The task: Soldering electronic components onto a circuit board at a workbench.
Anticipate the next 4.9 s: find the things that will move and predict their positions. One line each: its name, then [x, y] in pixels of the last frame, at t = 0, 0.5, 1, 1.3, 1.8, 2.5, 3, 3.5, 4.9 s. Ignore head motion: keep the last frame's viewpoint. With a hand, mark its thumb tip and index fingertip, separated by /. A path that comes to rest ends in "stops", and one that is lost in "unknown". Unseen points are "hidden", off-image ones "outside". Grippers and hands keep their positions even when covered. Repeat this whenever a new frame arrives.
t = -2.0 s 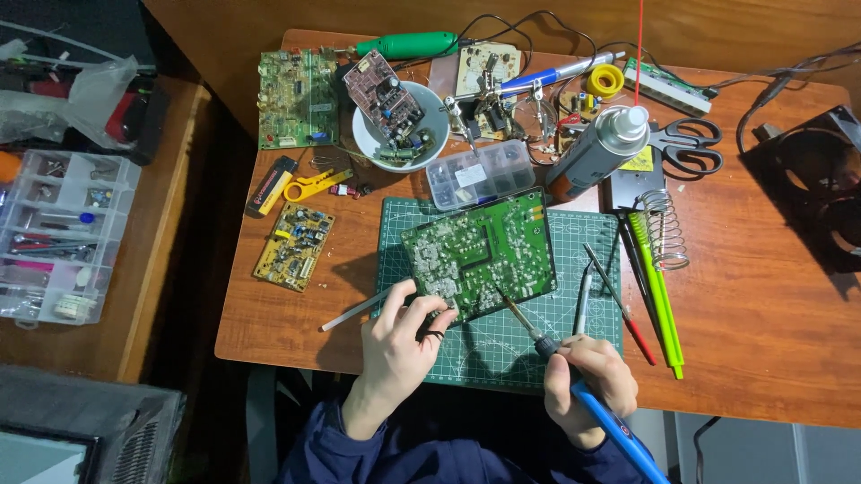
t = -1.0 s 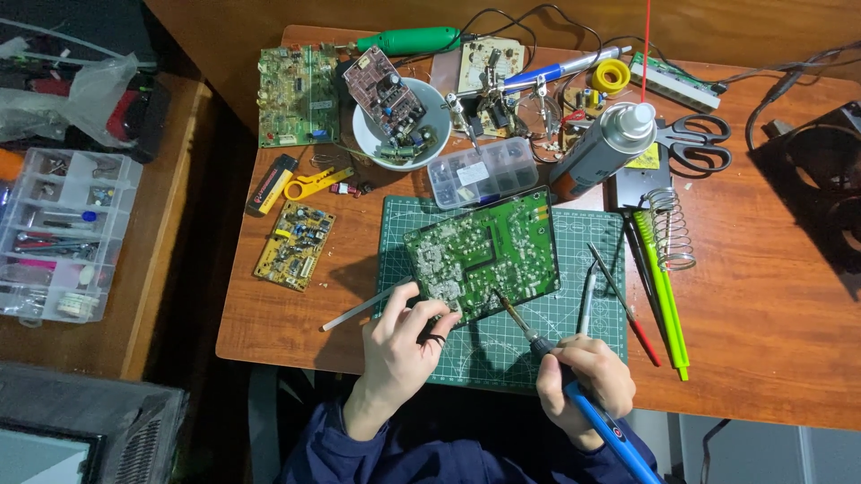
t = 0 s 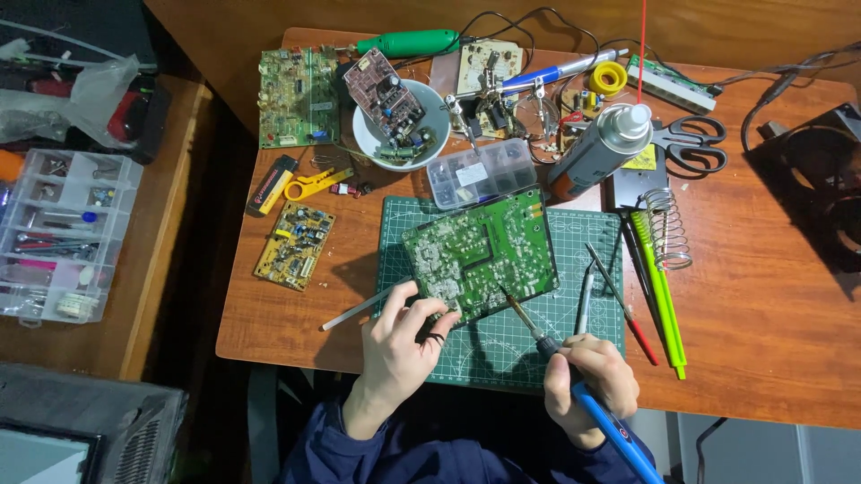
blue soldering iron with dark collar: [580, 387] [579, 389] [578, 390] [576, 393] [577, 393] [564, 393] [565, 395] [578, 403] [569, 402]
right hand: [560, 355]/[565, 356] [556, 356]/[561, 358] [556, 357]/[560, 358] [554, 358]/[558, 364] [552, 357]/[558, 363] [537, 355]/[545, 364] [543, 358]/[549, 364] [555, 369]/[558, 376] [547, 369]/[551, 376]

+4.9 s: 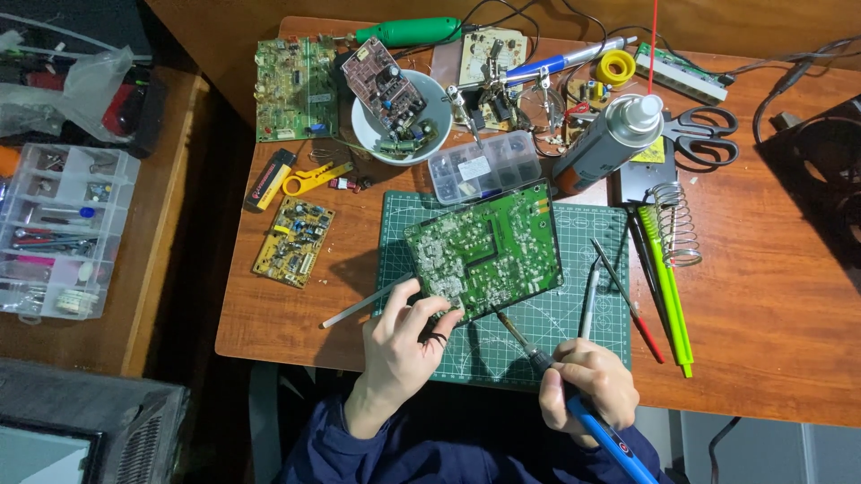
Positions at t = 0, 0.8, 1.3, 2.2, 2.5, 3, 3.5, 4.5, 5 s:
blue soldering iron with dark collar: [574, 403] [572, 402] [573, 399] [604, 402] [597, 399] [594, 403] [594, 407] [587, 400] [581, 395]
right hand: [552, 369]/[556, 376] [548, 365]/[552, 373] [552, 364]/[555, 373] [584, 366]/[582, 378] [576, 361]/[575, 378] [575, 365]/[574, 381] [570, 370]/[568, 386] [568, 364]/[566, 375] [562, 360]/[561, 372]

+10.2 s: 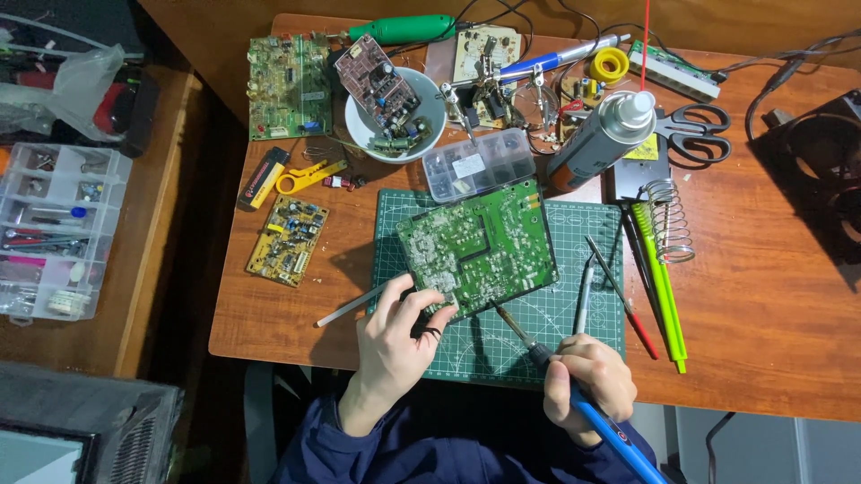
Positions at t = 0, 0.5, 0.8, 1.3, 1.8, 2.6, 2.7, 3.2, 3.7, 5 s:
blue soldering iron with dark collar: [576, 397] [578, 399] [581, 397] [581, 398] [580, 396] [582, 396] [579, 395] [580, 394] [584, 399] [646, 409]
right hand: [557, 361]/[556, 372] [559, 361]/[558, 375] [561, 359]/[558, 371] [562, 360]/[560, 374] [560, 359]/[558, 372] [562, 357]/[561, 373] [561, 357]/[560, 374] [560, 357]/[559, 371] [563, 358]/[561, 373] [628, 369]/[624, 383]

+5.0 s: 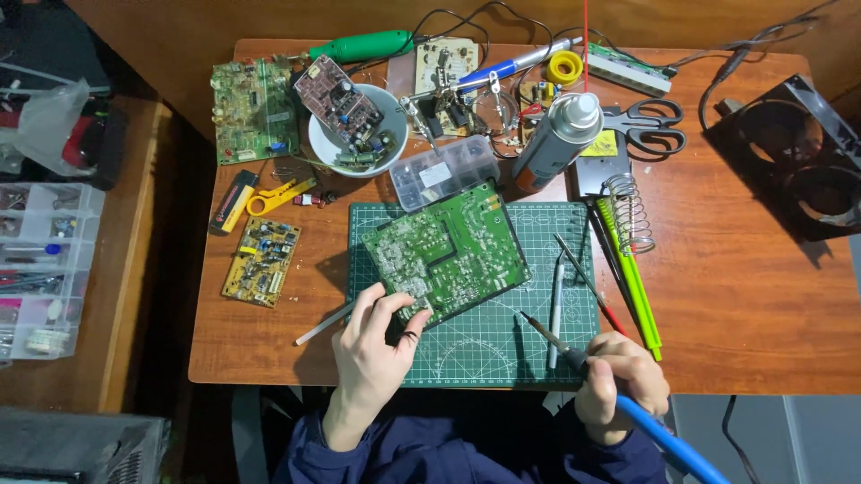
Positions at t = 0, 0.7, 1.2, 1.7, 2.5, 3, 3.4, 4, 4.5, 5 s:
blue soldering iron with dark collar: [619, 399] [574, 401] [553, 391] [550, 395] [552, 398] [549, 397] [550, 397] stops
right hand: [599, 361]/[598, 376] [551, 365]/[546, 371] [533, 357]/[532, 368] [532, 362]/[530, 368] [531, 365]/[530, 369] [528, 366]/[529, 370] [529, 365]/[530, 368] [530, 365]/[530, 368] [531, 362]/[531, 369] [536, 359]/[535, 366]

